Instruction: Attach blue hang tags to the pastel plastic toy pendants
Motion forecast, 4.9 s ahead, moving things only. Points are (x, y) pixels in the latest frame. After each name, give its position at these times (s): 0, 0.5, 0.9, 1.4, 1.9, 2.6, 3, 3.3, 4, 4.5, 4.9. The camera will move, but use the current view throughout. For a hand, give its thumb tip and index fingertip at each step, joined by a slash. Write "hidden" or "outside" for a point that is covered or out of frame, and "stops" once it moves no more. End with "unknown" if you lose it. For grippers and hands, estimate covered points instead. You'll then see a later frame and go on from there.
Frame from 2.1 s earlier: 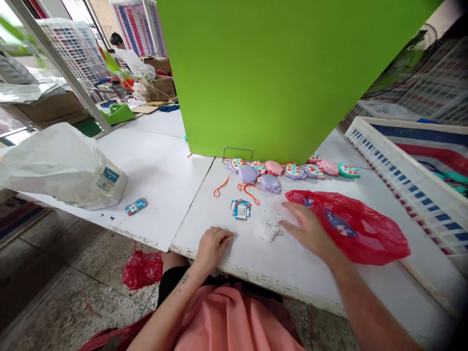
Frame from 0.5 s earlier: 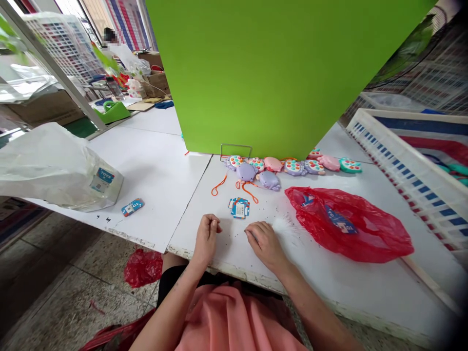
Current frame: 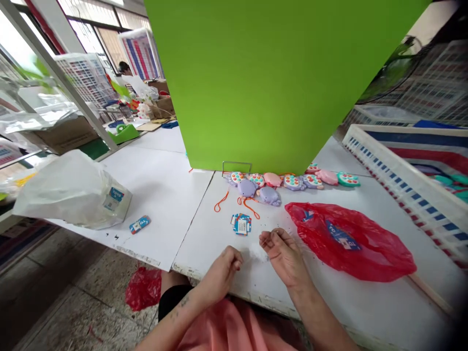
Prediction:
blue hang tag: (242, 225) (242, 225) (242, 225) (237, 222) (232, 219) (225, 201) (227, 206) (230, 207) (233, 211) (239, 215) (236, 223)
left hand: (238, 259)/(241, 265) (246, 231)/(248, 218) (247, 236)/(247, 219) (240, 218)/(237, 216) (239, 220)/(233, 214) (228, 198)/(225, 195) (231, 203)/(229, 199) (233, 206)/(233, 202) (235, 213)/(238, 203) (236, 210)/(239, 208) (235, 211)/(236, 214)
right hand: (273, 235)/(273, 235) (277, 228)/(273, 228) (267, 227)/(264, 227) (255, 217)/(255, 219) (237, 216)/(236, 219) (246, 203)/(246, 205) (242, 204)/(241, 208) (242, 207)/(241, 210) (245, 209)/(244, 214) (242, 210)/(242, 215) (238, 215)/(238, 220)

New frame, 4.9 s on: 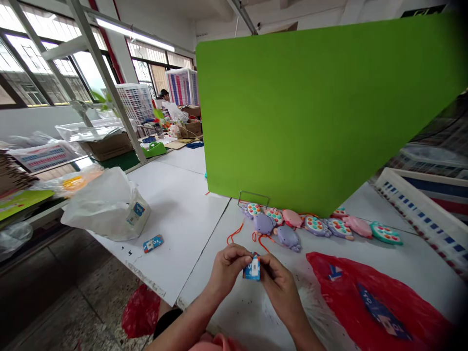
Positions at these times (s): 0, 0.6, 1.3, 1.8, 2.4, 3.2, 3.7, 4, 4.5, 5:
purple toy pendant with orange cord: (263, 223) (263, 223) (265, 223) (254, 228) (265, 284) (262, 278) (265, 274) (266, 275) (253, 279) (242, 290)
blue hang tag: (252, 269) (253, 280) (274, 275) (283, 266) (272, 245) (269, 244) (276, 242) (278, 242) (267, 250) (248, 285)
left hand: (253, 257)/(253, 260) (258, 266)/(257, 266) (266, 235)/(264, 212) (259, 239)/(255, 221) (275, 303)/(270, 270) (256, 267)/(261, 261) (252, 265)/(257, 264) (252, 266)/(250, 268) (239, 258)/(240, 264) (244, 270)/(246, 271)
right hand: (256, 263)/(254, 267) (257, 266)/(251, 256) (277, 274)/(275, 280) (287, 268)/(284, 268) (272, 251)/(270, 250) (269, 247)/(268, 247) (276, 247)/(274, 246) (277, 247)/(275, 246) (269, 251)/(266, 252) (246, 272)/(248, 281)

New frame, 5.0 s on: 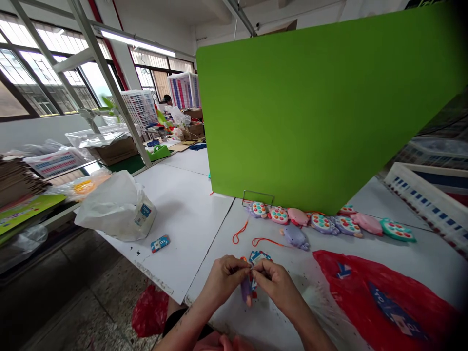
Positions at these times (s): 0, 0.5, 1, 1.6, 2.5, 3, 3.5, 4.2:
purple toy pendant with orange cord: (248, 288) (240, 286) (238, 286) (243, 284) (250, 281) (245, 287) (247, 288) (248, 293)
blue hang tag: (254, 283) (248, 285) (242, 287) hidden hidden (253, 285) (251, 288) hidden
left hand: (249, 268)/(252, 269) (239, 270)/(243, 278) (241, 266)/(245, 266) (260, 285)/(262, 285) (254, 268)/(250, 263) (249, 269)/(247, 268) (251, 271)/(249, 271) (255, 284)/(247, 282)
right hand: (252, 270)/(254, 279) (244, 273)/(247, 281) (242, 274)/(243, 280) (255, 266)/(255, 270) (256, 271)/(253, 270) (257, 271)/(252, 273) (256, 273)/(251, 275) (261, 284)/(252, 287)

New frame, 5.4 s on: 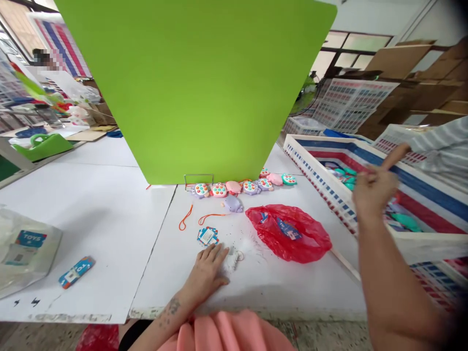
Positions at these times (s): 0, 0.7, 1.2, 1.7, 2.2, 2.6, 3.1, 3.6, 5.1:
bundle of white plastic tag fasteners: (232, 259) (210, 260) (210, 263) (213, 260) (216, 257) (219, 258) (221, 260) stops
left hand: (224, 278)/(229, 249) (205, 259)/(206, 260) (206, 259)/(208, 261) (207, 254)/(207, 258) (181, 236)/(181, 241) (193, 245)/(192, 251) (199, 246)/(199, 249) (216, 258)/(218, 261) (210, 247)/(212, 244)
right hand: (345, 177)/(344, 169) (203, 273)/(199, 246) (204, 272)/(200, 252) (208, 262)/(207, 260) (211, 260)/(208, 245) (208, 256)/(203, 260) (217, 252)/(208, 253) (227, 237)/(219, 244) (216, 243)/(214, 246)

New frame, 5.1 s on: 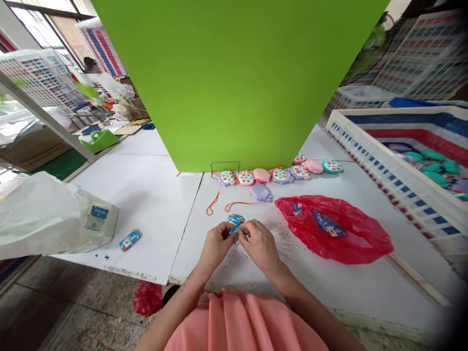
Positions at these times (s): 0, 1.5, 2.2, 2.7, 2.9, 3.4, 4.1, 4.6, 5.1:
purple toy pendant with orange cord: (261, 193) (261, 193) (253, 207) (250, 230) (252, 230) (233, 233) (230, 247) stops
blue hang tag: (235, 228) (258, 233) (291, 212) (255, 204) (259, 204) (252, 209) (235, 245) (231, 240) hidden
left hand: (237, 234)/(238, 231) (250, 214)/(250, 206) (253, 213)/(251, 206) (245, 240)/(240, 228) (237, 233)/(237, 236) (221, 225)/(221, 232) (232, 235)/(236, 235) (232, 232)/(237, 229) (244, 253)/(249, 258)
right hand: (243, 230)/(240, 233) (260, 233)/(260, 239) (291, 215)/(289, 215) (259, 204)/(257, 206) (262, 204)/(261, 205) (254, 210)/(253, 213) (233, 236)/(236, 243) (234, 232)/(233, 237) (233, 235)/(232, 239)

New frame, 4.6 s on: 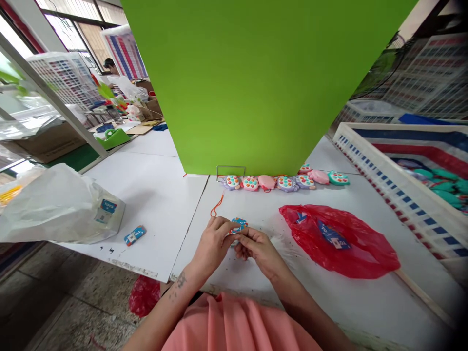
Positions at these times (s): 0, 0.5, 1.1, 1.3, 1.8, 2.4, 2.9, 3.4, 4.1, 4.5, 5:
purple toy pendant with orange cord: (238, 251) (237, 248) (236, 246) (236, 246) (234, 248) (233, 254) (273, 233) hidden hidden hidden hidden
blue hang tag: (235, 242) hidden hidden hidden hidden hidden (290, 214) hidden hidden hidden hidden
left hand: (237, 234)/(242, 231) (248, 255)/(253, 260) (232, 237)/(232, 236) (232, 237)/(231, 236) (233, 239)/(231, 239) (234, 243)/(230, 244) (227, 234)/(230, 233) (245, 257)/(249, 249) (231, 233)/(232, 238) (201, 220)/(203, 224) (204, 222)/(205, 226)
right hand: (238, 234)/(237, 239) (238, 237)/(236, 241) (238, 237)/(233, 238) (239, 237)/(234, 238) (240, 240)/(234, 244) (238, 242)/(234, 247) (313, 197)/(305, 201) (348, 193)/(341, 188) (243, 245)/(237, 246) (253, 219)/(251, 215) (281, 186)/(287, 183)

